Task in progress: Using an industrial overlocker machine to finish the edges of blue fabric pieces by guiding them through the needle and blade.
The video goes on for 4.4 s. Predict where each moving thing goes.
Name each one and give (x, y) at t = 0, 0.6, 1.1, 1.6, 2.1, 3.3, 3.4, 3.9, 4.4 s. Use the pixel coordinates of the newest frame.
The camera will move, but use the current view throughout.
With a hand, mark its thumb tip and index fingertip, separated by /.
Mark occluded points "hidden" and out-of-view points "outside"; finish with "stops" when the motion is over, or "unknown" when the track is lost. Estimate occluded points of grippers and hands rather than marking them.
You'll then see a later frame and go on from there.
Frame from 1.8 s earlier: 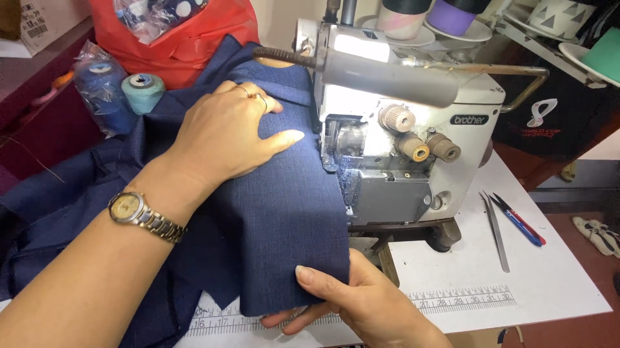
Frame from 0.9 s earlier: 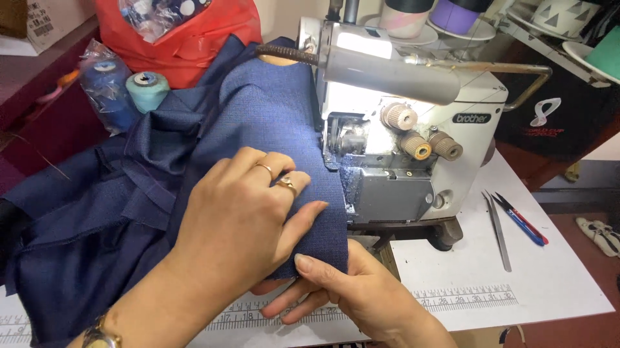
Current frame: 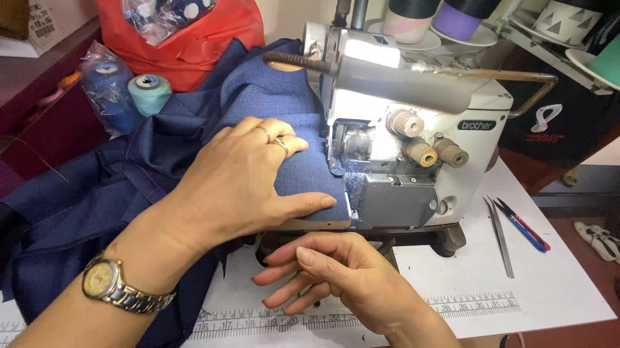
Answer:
navy blue fabric garment: (165, 169) (158, 156) (145, 150) (141, 177) (158, 198) (159, 194) (157, 195) (158, 189) (157, 178)
left hand: (329, 201)/(301, 145) (324, 174)/(297, 125) (312, 143)/(293, 106) (297, 151)/(260, 147) (299, 210)/(311, 195) (313, 226)/(306, 195) (312, 224)/(307, 191) (314, 202)/(305, 170) (310, 174)/(303, 149)
right hand: (297, 255)/(268, 264) (298, 257)/(271, 268) (299, 254)/(272, 264) (295, 252)/(270, 232) (312, 261)/(295, 252) (313, 256)/(292, 259) (313, 256)/(291, 260) (310, 256)/(294, 263) (310, 256)/(292, 246)

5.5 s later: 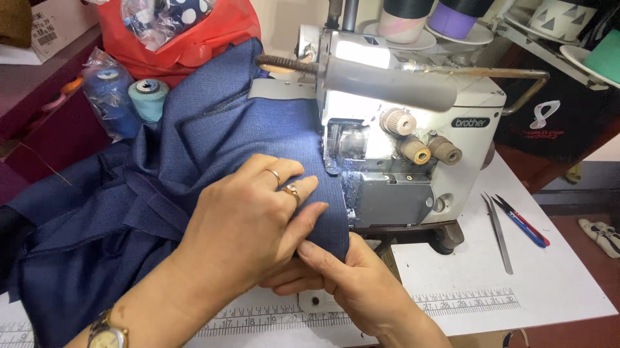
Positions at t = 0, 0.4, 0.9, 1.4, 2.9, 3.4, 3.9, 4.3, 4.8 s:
navy blue fabric garment: (174, 189) (182, 190) (176, 184) (168, 169) (164, 201) (175, 203) (173, 205) (150, 193) (147, 211)
left hand: (321, 210)/(313, 182) (319, 248)/(325, 219) (306, 239)/(326, 212) (304, 205)/(322, 196) (295, 205)/(283, 216) (319, 220)/(325, 194) (316, 219)/(321, 198) (300, 169)/(281, 154) (280, 203)/(281, 201)
right hand: (301, 247)/(273, 259) (301, 247)/(284, 241) (297, 253)/(272, 261) (295, 248)/(268, 258) (262, 262)/(259, 275) (335, 267)/(327, 294) (328, 278)/(314, 301) (299, 329)/(293, 317) (305, 335)/(295, 334)

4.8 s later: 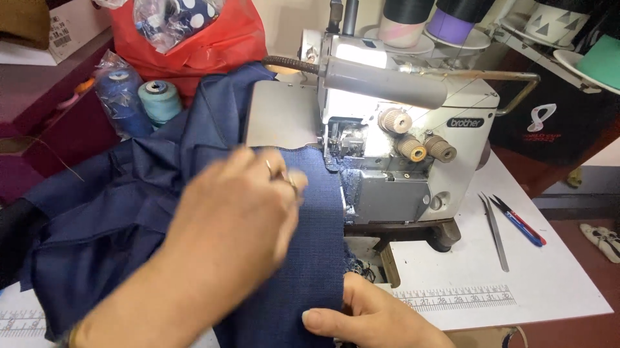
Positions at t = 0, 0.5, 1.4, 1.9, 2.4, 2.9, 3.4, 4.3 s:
navy blue fabric garment: (160, 198) (167, 196) (173, 180) (221, 225) (204, 211) (245, 238) (167, 199) (168, 181)
left hand: (282, 194)/(283, 193) (303, 208)/(299, 180) (308, 168)/(294, 143) (302, 150)/(291, 130) (246, 160)/(245, 125) (265, 161)/(284, 143) (301, 211)/(300, 183) (310, 175)/(298, 146)
right hand: (305, 316)/(295, 318) (309, 303)/(292, 287) (306, 279)/(290, 289) (306, 271)/(299, 280) (290, 302)/(284, 292) (303, 321)/(290, 306) (304, 315)/(286, 296) (307, 281)/(293, 283)

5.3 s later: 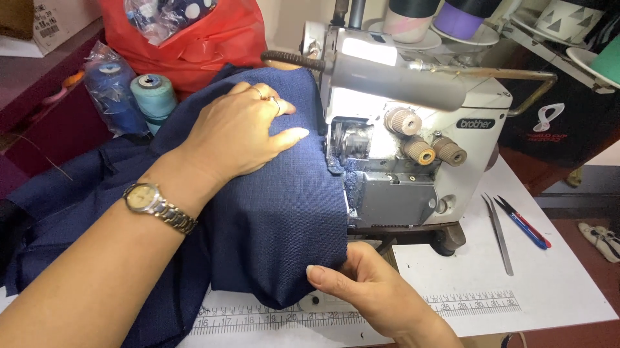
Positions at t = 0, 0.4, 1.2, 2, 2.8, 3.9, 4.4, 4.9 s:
navy blue fabric garment: (223, 208) (165, 194) (165, 181) (195, 216) (170, 203) (222, 239) (216, 212) (191, 216)
left hand: (304, 134)/(288, 112) (312, 200)/(293, 163) (308, 163)/(287, 136) (227, 110)/(239, 81) (309, 217)/(312, 190) (313, 165)/(307, 140) (298, 129)/(297, 111) (211, 149)/(188, 132)
right hand: (309, 273)/(296, 276) (315, 285)/(301, 278) (295, 289)/(289, 277) (312, 293)/(299, 282) (311, 304)/(298, 315) (308, 278)/(292, 277) (301, 279)/(288, 272) (298, 300)/(304, 305)

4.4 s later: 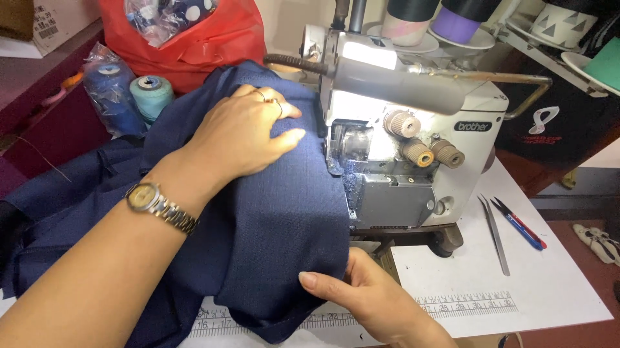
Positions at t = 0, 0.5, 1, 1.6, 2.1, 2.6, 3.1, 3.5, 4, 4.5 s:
navy blue fabric garment: (218, 213) (192, 216) (212, 184) (169, 187) (157, 192) (165, 194) (167, 180) (218, 239) (219, 215) (162, 195)
left hand: (298, 131)/(297, 114) (212, 150)/(189, 133) outside (305, 211)/(304, 183) (279, 198)/(294, 188) (307, 216)/(307, 193) (311, 193)/(305, 163) (308, 171)/(302, 146) (301, 144)/(300, 124) (319, 205)/(296, 166)
right hand: (302, 278)/(289, 271) (298, 299)/(304, 304) unknown

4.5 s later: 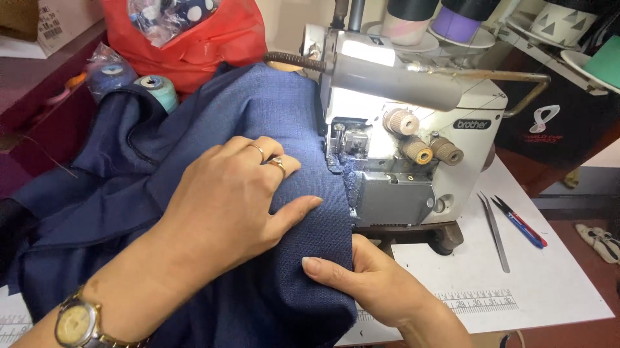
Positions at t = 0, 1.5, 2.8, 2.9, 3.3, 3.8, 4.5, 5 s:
navy blue fabric garment: (160, 193) (170, 188) (213, 233) (212, 230) (174, 187) (168, 185) (150, 219) (165, 191)
left hand: (315, 203)/(293, 165) (320, 215)/(300, 181) (314, 167)/(298, 138) (308, 167)/(297, 137) (313, 213)/(306, 182) (312, 195)/(306, 165) (300, 207)/(289, 198) (302, 203)/(304, 181)
right hand: (308, 263)/(297, 257) (314, 305)/(305, 299) (336, 295)/(305, 260) (312, 301)/(290, 279) (309, 293)/(294, 296) (312, 276)/(299, 277) (309, 289)/(290, 295) (310, 283)/(296, 284)

